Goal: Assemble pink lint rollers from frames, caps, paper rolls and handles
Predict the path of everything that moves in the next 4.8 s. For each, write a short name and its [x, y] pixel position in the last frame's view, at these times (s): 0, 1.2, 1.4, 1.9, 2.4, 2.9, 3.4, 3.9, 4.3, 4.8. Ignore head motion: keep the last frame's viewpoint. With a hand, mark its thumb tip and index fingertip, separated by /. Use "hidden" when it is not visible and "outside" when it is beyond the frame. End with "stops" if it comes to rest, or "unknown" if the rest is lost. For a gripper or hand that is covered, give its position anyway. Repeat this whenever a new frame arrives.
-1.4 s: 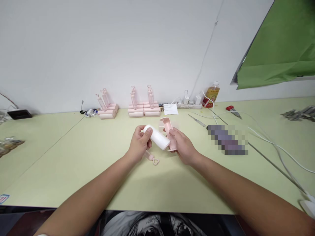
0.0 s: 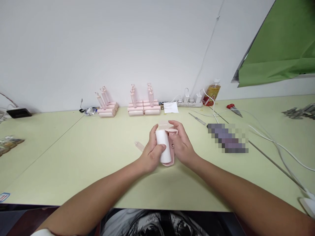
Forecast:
white paper roll: [163, 146] [156, 145] [156, 146] [155, 147] [153, 148] [152, 148] [158, 138] [162, 141] stops
pink roller frame: [171, 147] [164, 149] [165, 148] [160, 154] [159, 155] [158, 157] [165, 150] [170, 148] [172, 146] [170, 149]
left hand: [163, 144]/[156, 126] [156, 154]/[165, 139] [161, 157]/[164, 140] [160, 156]/[162, 142] [158, 157]/[162, 144] [158, 157]/[160, 144] [168, 144]/[160, 124] [172, 153]/[161, 125] [173, 154]/[163, 126] [170, 156]/[163, 128]
right hand: [171, 131]/[168, 124] [163, 151]/[157, 138] [163, 152]/[158, 142] [163, 153]/[158, 143] [162, 154]/[155, 145] [162, 152]/[153, 144] [169, 133]/[167, 127] [176, 136]/[169, 129] [169, 135]/[168, 124] [171, 135]/[164, 127]

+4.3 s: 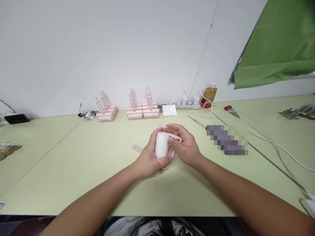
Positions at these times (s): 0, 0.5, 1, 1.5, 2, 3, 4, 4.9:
white paper roll: [161, 146] [161, 146] [153, 147] [157, 143] [155, 144] [155, 144] [157, 142] [147, 134]
pink roller frame: [171, 149] [170, 153] [160, 150] [163, 148] [166, 145] [164, 144] [165, 142] [154, 131]
left hand: [173, 157]/[162, 130] [170, 160]/[162, 131] [154, 156]/[163, 138] [159, 149]/[159, 131] [161, 156]/[163, 136] [160, 158]/[163, 140] [166, 154]/[162, 137] [156, 138]/[150, 130]
right hand: [168, 139]/[167, 128] [170, 139]/[163, 131] [160, 144]/[165, 148] [160, 144]/[166, 148] [160, 153]/[166, 149] [160, 151]/[166, 149] [161, 146]/[166, 142] [161, 145]/[162, 125]

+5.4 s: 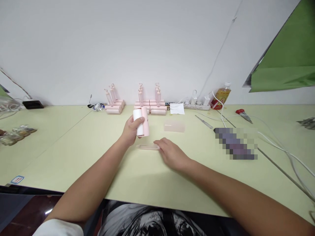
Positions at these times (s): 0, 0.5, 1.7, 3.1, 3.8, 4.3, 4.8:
white paper roll: [138, 123] [134, 123] [137, 126] [157, 135] [149, 150] [154, 140] [156, 134]
pink roller frame: [145, 122] [139, 123] [143, 127] [164, 140] [162, 153] [160, 145] [161, 140]
clear pink handle with heart loop: [152, 147] [162, 129] [162, 134] [178, 161] [183, 165] [176, 163] [175, 159]
translucent roller cover: [174, 126] [174, 126] [174, 126] [174, 126] [167, 127] [147, 130] [154, 131]
left hand: [145, 118]/[143, 119] [139, 120]/[140, 119] [143, 124]/[143, 122] [159, 123]/[161, 129] [163, 133]/[164, 122] [147, 127]/[149, 126] [153, 131]/[155, 126]
right hand: [160, 149]/[154, 145] [173, 133]/[167, 129] [173, 134]/[168, 134] [164, 155]/[170, 155] [167, 166]/[172, 164] [163, 155]/[170, 155] [163, 151]/[171, 152]

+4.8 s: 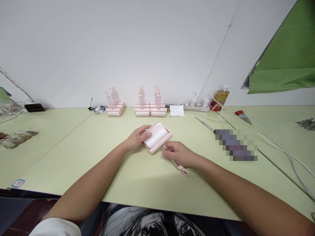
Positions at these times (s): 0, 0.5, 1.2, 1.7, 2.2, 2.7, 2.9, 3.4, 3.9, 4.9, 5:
white paper roll: [156, 136] [163, 134] hidden hidden hidden hidden hidden hidden hidden hidden hidden
pink roller frame: [160, 143] [166, 138] [159, 117] [160, 114] stops
clear pink handle with heart loop: [175, 161] [177, 155] [159, 104] stops
translucent roller cover: [154, 134] [163, 132] [158, 121] [160, 118] stops
pink roller frame with heart handle: [113, 109] [113, 109] [113, 109] [113, 109] [113, 109] [114, 109] [115, 112] [165, 133] [139, 122] [171, 147] [167, 149]
translucent roller cover: [114, 113] [114, 113] [114, 113] [114, 113] [114, 113] [117, 114] [119, 118] [172, 140] [179, 127] [187, 132] [187, 132]
white paper roll: hidden hidden hidden hidden hidden hidden hidden [171, 140] [144, 125] [179, 145] [175, 148]
left hand: [153, 134]/[155, 129] [162, 153]/[163, 130] [154, 121]/[150, 114] [151, 115]/[146, 111] [115, 100]/[111, 98] [118, 112]/[115, 109] [118, 117]/[117, 113] [162, 137]/[162, 131] [139, 123]/[133, 120] [163, 150]/[164, 144] [164, 149]/[164, 145]
right hand: [163, 153]/[172, 154] [165, 140]/[166, 147] [165, 137]/[160, 147] [163, 141]/[160, 148] [160, 146]/[160, 151] [161, 148]/[160, 151] [160, 149]/[160, 151] [165, 139]/[162, 136] [180, 134]/[180, 122] [173, 143]/[174, 140] [170, 145]/[171, 140]

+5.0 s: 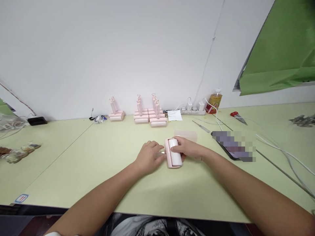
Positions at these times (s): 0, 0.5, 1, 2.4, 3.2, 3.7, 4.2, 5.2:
pink roller frame with heart handle: [167, 153] [169, 164] [167, 161] [166, 158] [164, 158] [161, 154] [161, 154] [161, 158]
white paper roll: [175, 152] [168, 153] [166, 150] [164, 147] [163, 148] [159, 145] [159, 145] [155, 145]
left hand: [164, 154]/[164, 150] [166, 153]/[162, 149] [163, 149]/[155, 147] [160, 146]/[157, 143] [158, 150]/[152, 144] [155, 145]/[148, 142] [155, 144]/[149, 141] [151, 136]/[146, 140]
right hand: [170, 149]/[170, 144] [165, 157]/[163, 150] [164, 150]/[162, 150] [165, 146]/[163, 142] [164, 149]/[161, 144] [170, 148]/[164, 142] [172, 150]/[163, 146] [165, 149]/[161, 150]

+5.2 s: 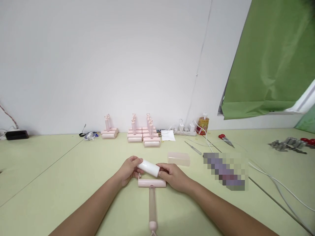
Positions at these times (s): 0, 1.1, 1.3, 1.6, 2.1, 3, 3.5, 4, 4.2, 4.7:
white paper roll: [149, 168] [151, 166] [154, 167] [154, 165] [154, 165] [177, 153] [190, 153] [183, 152] stops
left hand: [144, 158]/[139, 162] [147, 161]/[139, 162] [149, 163]/[139, 162] [149, 164]/[142, 161] [148, 167]/[143, 170] [148, 164]/[149, 169] [144, 169]/[143, 171] [160, 173]/[163, 169] [168, 172]/[169, 171] [168, 170]/[169, 172]
right hand: [159, 173]/[154, 175] [166, 166]/[158, 159] [166, 169]/[159, 162] [165, 169]/[162, 162] [168, 170]/[163, 171] [184, 146]/[184, 148] [188, 145]/[189, 147] [180, 149]/[179, 148] stops

